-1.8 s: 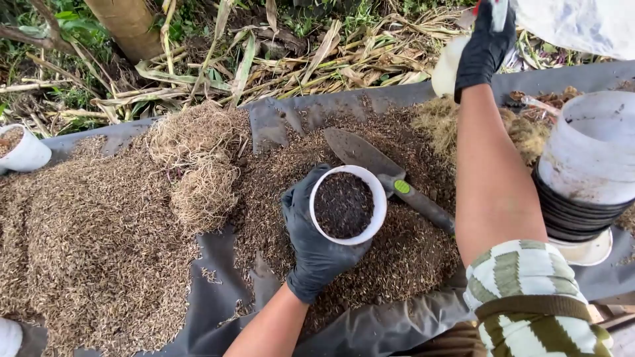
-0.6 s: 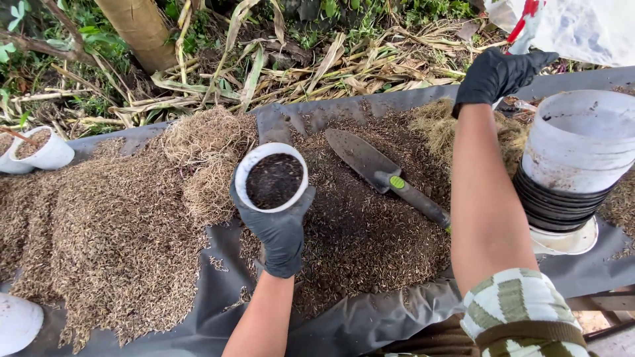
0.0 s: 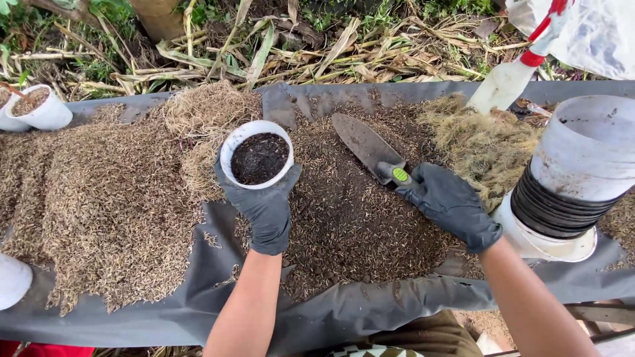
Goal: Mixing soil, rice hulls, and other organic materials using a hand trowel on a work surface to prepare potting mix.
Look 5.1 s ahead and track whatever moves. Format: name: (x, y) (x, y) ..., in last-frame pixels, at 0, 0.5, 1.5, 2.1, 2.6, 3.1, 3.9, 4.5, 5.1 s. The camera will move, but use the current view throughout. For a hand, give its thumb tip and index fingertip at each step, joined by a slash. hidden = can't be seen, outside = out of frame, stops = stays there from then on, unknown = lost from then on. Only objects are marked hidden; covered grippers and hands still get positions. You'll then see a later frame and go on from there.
hand trowel with green-accented handle: (384, 162) (375, 116) (376, 119) (364, 90) (368, 113) (423, 83) (419, 126) (386, 103) (389, 118)
left hand: (299, 158)/(234, 141) (311, 170)/(227, 143) (294, 158)/(220, 134) (295, 161)/(223, 132) (315, 174)/(224, 142) (297, 157)/(222, 139) (310, 170)/(235, 140) (308, 167)/(233, 140) (300, 167)/(236, 140)
right hand: (410, 195)/(420, 182) (398, 130)/(395, 105) (389, 139)/(384, 128) (377, 98)/(381, 87) (383, 119)/(381, 112) (440, 92)/(442, 80) (427, 135)/(432, 135) (403, 100)/(403, 90) (406, 129)/(403, 115)

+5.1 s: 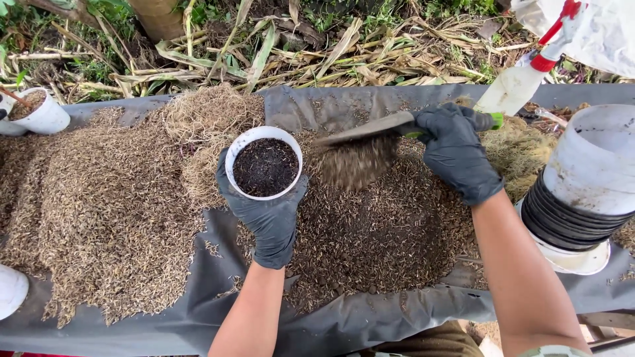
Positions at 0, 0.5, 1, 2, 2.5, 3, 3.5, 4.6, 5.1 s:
white plastic cup of dark soil: (264, 164) (264, 165) (252, 163) (257, 162) (244, 164) (248, 163) (247, 163) (258, 102) (271, 84)
hand trowel with green-accented handle: (395, 125) (366, 93) (367, 123) (398, 125) (382, 110) (328, 124) (380, 162) (447, 230) (453, 233)
left hand: (305, 177)/(239, 151) (300, 174)/(227, 153) (292, 169)/(226, 150) (288, 175)/(229, 145) (289, 174)/(223, 144) (290, 175)/(219, 150) (294, 171)/(219, 150) (293, 118)/(239, 82) (294, 93)/(257, 69)
right hand: (413, 135)/(409, 121) (380, 102)/(376, 91) (387, 137)/(380, 127) (410, 131)/(411, 121) (396, 127)/(392, 109) (344, 127)/(337, 121) (405, 150)/(416, 157) (471, 231)/(469, 221) (474, 225)/(479, 220)

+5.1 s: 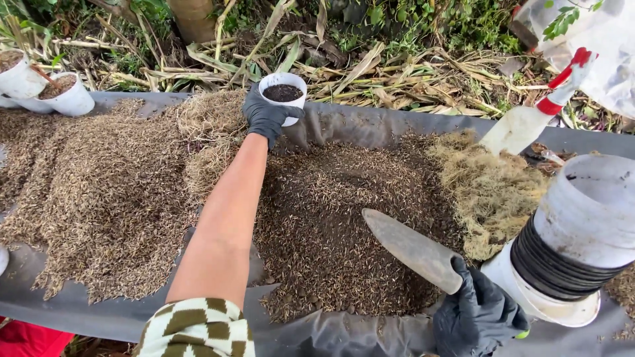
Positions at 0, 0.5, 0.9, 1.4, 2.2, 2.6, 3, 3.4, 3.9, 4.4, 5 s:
hand trowel with green-accented handle: (437, 266) (434, 268) (434, 268) (441, 267) (408, 214) (442, 159) (427, 173) (414, 189) (389, 208) (443, 244) (459, 253)
left hand: (304, 106)/(272, 80) (302, 102)/(275, 76) (243, 74)/(277, 77) (321, 167)/(312, 149) (344, 198)/(328, 170) (308, 151)/(295, 131) (306, 152)/(298, 170) (320, 158)/(331, 147) (328, 168)/(326, 157) (329, 169)/(333, 163) (322, 162)/(327, 153)
right hand: (459, 261)/(463, 257) (458, 266)/(457, 259) (457, 271)/(459, 260) (472, 280)/(465, 260) (406, 242)/(424, 232) (442, 181)/(450, 184) (419, 198)/(431, 191) (407, 211)/(415, 200) (427, 238)/(448, 224) (461, 251)/(489, 277) (463, 284)/(481, 263)

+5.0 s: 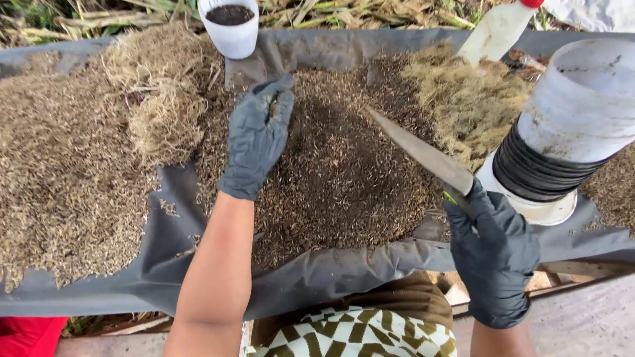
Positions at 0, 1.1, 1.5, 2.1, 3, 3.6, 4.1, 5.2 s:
hand trowel with green-accented handle: (446, 174) (345, 232) (382, 182) (329, 200) (439, 261) (411, 157) (419, 157) (415, 146)
left hand: (289, 93)/(294, 82) (217, 75)/(219, 64) (225, 74)/(231, 68) (234, 79)/(246, 77) (271, 106)/(277, 81) (287, 93)/(297, 77) (302, 102)/(299, 90) (299, 99)/(291, 91)
right hand: (452, 203)/(469, 179) (371, 233)/(381, 226) (398, 197)/(408, 194) (349, 202)/(369, 212) (480, 277)/(446, 245) (435, 177)/(426, 157) (433, 182)/(447, 172) (418, 186)/(432, 176)

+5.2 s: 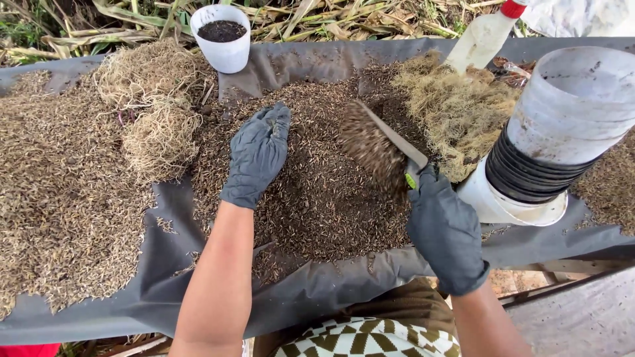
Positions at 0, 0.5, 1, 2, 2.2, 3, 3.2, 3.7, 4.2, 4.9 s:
hand trowel with green-accented handle: (409, 154) (403, 116) (382, 117) (350, 89) (361, 84) (388, 168) (408, 169) (380, 182) (412, 179) (391, 201)
left hand: (294, 112)/(286, 104) (279, 109)/(264, 102) (277, 127)/(266, 111) (269, 104)/(262, 97) (278, 104)/(273, 96) (273, 115)/(275, 100) (273, 117)/(274, 101) (273, 112)/(275, 100) (269, 114)/(277, 117) (269, 106)/(272, 96)
right hand: (414, 193)/(427, 182) (402, 139)/(419, 130) (400, 143)/(409, 131) (362, 103)/(360, 104) (382, 108)/(387, 99) (432, 175)/(396, 155) (439, 179)/(423, 151) (416, 187)/(395, 164) (448, 228)/(426, 162) (400, 202)/(417, 185)

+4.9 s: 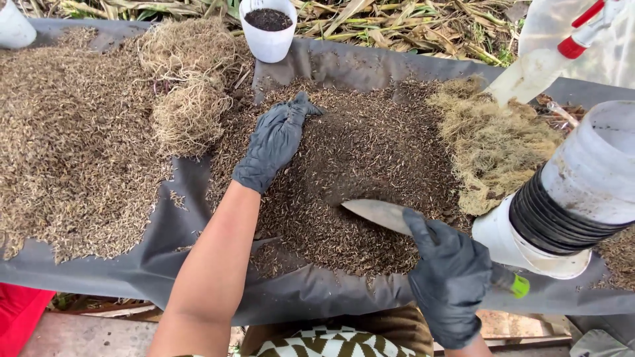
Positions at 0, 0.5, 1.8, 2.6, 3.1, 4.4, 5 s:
hand trowel with green-accented handle: (407, 222) (417, 185) (420, 176) (438, 154) (407, 157) (433, 135) (390, 103)
left hand: (304, 103)/(308, 93) (296, 105)/(311, 103) (287, 102)/(312, 101) (261, 89)/(259, 95) (294, 122)/(302, 94) (284, 78)/(281, 71) (314, 91)/(306, 88)
right hand: (417, 226)/(438, 212) (447, 208)/(440, 169) (443, 195)/(446, 161) (436, 170)/(466, 148) (423, 177)/(435, 150) (440, 153)/(459, 121) (395, 119)/(400, 103)

